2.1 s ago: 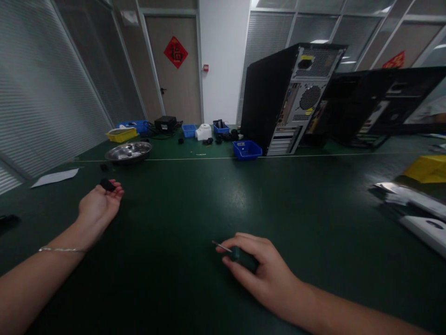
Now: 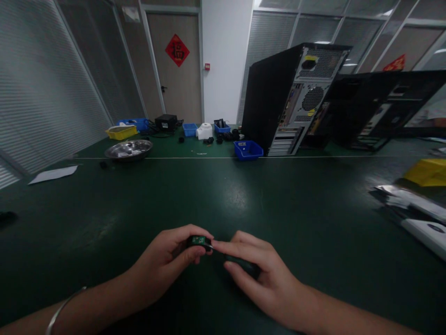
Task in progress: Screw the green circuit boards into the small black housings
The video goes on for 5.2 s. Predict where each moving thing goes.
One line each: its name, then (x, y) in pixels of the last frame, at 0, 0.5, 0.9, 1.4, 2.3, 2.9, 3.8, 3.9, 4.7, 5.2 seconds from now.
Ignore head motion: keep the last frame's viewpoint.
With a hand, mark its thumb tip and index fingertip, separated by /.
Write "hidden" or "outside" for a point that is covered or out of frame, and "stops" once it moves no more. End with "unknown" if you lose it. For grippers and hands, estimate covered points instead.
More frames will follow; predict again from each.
green-handled screwdriver: (238, 262) (237, 259) (237, 255) (237, 255) (235, 257) (238, 251) (237, 254) (237, 261) (236, 259) (244, 245)
small black housing: (200, 242) (197, 231) (194, 240) (200, 239) (201, 239) (201, 249) (201, 263) (196, 260) (195, 253) (203, 266)
small green circuit board: (199, 240) (194, 235) (196, 237) (200, 238) (198, 237) (210, 255) (231, 288) (231, 288) hidden hidden
left hand: (206, 249)/(215, 247) (201, 238)/(202, 227) (204, 250)/(204, 235) (201, 244)/(217, 233) (203, 237)/(215, 236) (208, 288)/(228, 292) (199, 273)/(206, 267) (201, 269)/(207, 265) (205, 268)/(208, 262) (211, 282)/(215, 272)
right hand: (227, 267)/(208, 245) (229, 264)/(211, 241) (228, 262)/(211, 239) (229, 260)/(212, 239) (227, 262)/(210, 243) (229, 256)/(214, 237) (230, 263)/(222, 258) (232, 273)/(225, 270) (232, 275)/(225, 270) (225, 258)/(226, 257)

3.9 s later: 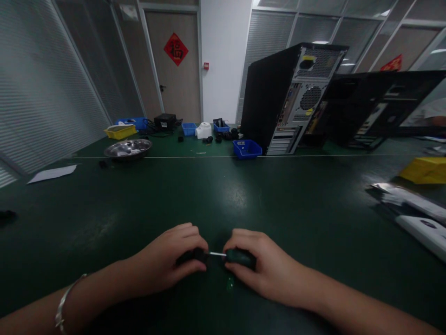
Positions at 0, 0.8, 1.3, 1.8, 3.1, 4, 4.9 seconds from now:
green-handled screwdriver: (236, 257) (236, 255) (243, 240) (240, 245) (230, 274) (225, 278) (235, 247)
small black housing: (196, 256) (195, 249) (204, 261) (208, 267) (201, 274) (202, 270) (77, 182)
small green circuit board: (230, 283) hidden hidden (224, 248) (211, 282) hidden hidden
left hand: (201, 265)/(207, 261) (205, 263)/(208, 258) (211, 277)/(215, 267) (212, 283)/(215, 271) (217, 295)/(218, 287) (217, 290)/(221, 280) (86, 167)/(86, 165)
right hand: (231, 268)/(224, 265) (231, 270)/(225, 265) (225, 253)/(226, 252) (224, 258)/(222, 247) (217, 294)/(205, 279) (222, 289)/(205, 282) (223, 258)/(213, 243)

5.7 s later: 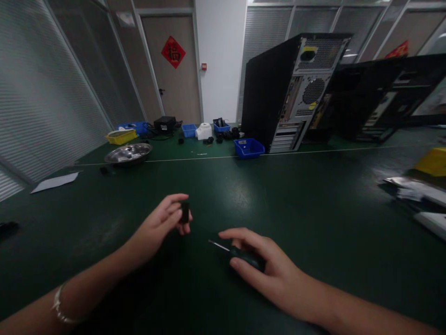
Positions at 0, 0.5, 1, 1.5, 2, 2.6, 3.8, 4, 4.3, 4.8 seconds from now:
small black housing: (185, 212) (203, 235) (204, 241) (202, 241) (205, 243) (201, 235) (202, 247) stops
left hand: (182, 208)/(188, 199) (199, 234)/(212, 228) (205, 247)/(218, 237) (206, 248)/(217, 242) (208, 245)/(216, 249) (202, 240)/(205, 228) (206, 249)/(219, 245) (205, 249)/(219, 247) (207, 248)/(217, 247) (207, 246)/(217, 245)
right hand: (232, 263)/(219, 238) (234, 261)/(216, 240) (232, 261)/(213, 242) (233, 259)/(214, 239) (233, 263)/(213, 240) (235, 261)/(217, 240) (233, 264)/(212, 244) stops

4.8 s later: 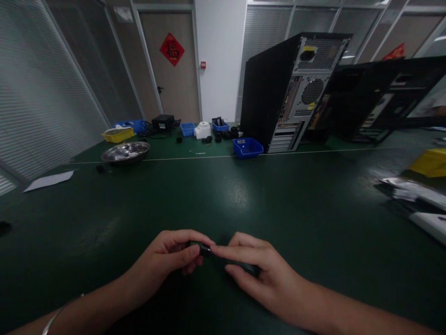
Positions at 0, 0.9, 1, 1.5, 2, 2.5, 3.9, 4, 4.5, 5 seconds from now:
green-handled screwdriver: (237, 264) (240, 253) (240, 252) (240, 257) (239, 256) (240, 277) (241, 276) (241, 277) (237, 283) (240, 266)
small black housing: (200, 248) (202, 283) (202, 288) (205, 278) (211, 275) (205, 264) (214, 267) (214, 267) (212, 272) (197, 233)
small green circuit board: (194, 245) (207, 286) (205, 290) (208, 281) (230, 286) hidden (219, 264) (218, 264) hidden hidden
left hand: (204, 247)/(214, 246) (214, 303)/(215, 268) (215, 325)/(210, 272) (204, 306)/(217, 274) (216, 314)/(224, 264) (212, 290)/(217, 256) (225, 300)/(221, 262) (226, 302)/(221, 262) (217, 279)/(221, 255) (195, 239)/(204, 237)
right hand: (229, 269)/(208, 247) (232, 257)/(214, 240) (233, 257)/(216, 238) (231, 268)/(217, 256) (231, 270)/(219, 260) (237, 302)/(235, 271) (222, 286)/(220, 269) (222, 286)/(220, 270) (216, 300)/(215, 276) (222, 277)/(219, 266)

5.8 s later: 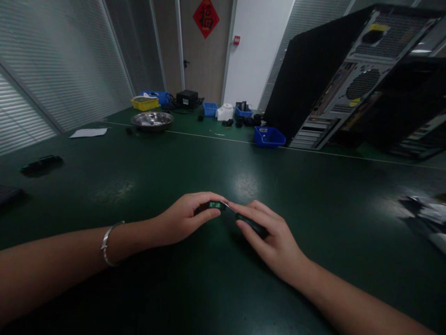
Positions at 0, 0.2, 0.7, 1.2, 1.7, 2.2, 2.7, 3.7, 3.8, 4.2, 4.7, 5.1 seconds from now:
small black housing: (217, 206) (214, 205) (204, 186) (214, 206) (216, 206) (215, 203) (206, 200) (215, 204) stops
small green circuit board: (215, 205) (213, 203) (203, 184) (213, 205) stops
left hand: (219, 212)/(230, 205) (218, 209)/(227, 202) (211, 194)/(216, 189) (217, 212)/(225, 207) (219, 213)/(229, 208) (219, 210)/(219, 201) (220, 212)/(222, 203) (219, 211)/(230, 201) (218, 211)/(228, 203) stops

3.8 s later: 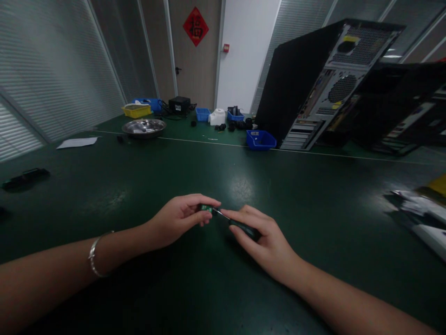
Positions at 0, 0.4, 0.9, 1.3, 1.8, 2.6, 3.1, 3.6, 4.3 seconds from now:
green-handled screwdriver: (238, 225) (238, 225) (238, 226) (239, 226) (238, 227) (239, 228) (237, 229) (244, 219) (243, 216)
small black housing: (208, 209) (207, 209) (208, 212) (206, 208) (206, 212) (209, 213) (207, 213) (209, 245) (215, 249)
small green circuit board: (206, 207) (206, 208) (206, 209) (206, 207) (206, 211) (206, 209) (205, 210) (209, 243) (232, 241)
left hand: (212, 216)/(221, 207) (211, 217)/(221, 210) (213, 218)/(221, 211) (212, 216)/(220, 208) (212, 218)/(221, 208) (213, 215)/(221, 210) (213, 218)/(220, 213) (213, 253)/(219, 257) (222, 289)/(216, 241)
right hand: (233, 227)/(219, 210) (232, 229)/(218, 212) (231, 228)/(217, 212) (233, 228)/(219, 212) (232, 228)/(218, 213) (232, 228)/(218, 213) (230, 231)/(216, 216) (238, 221)/(226, 207) (239, 220)/(229, 206)

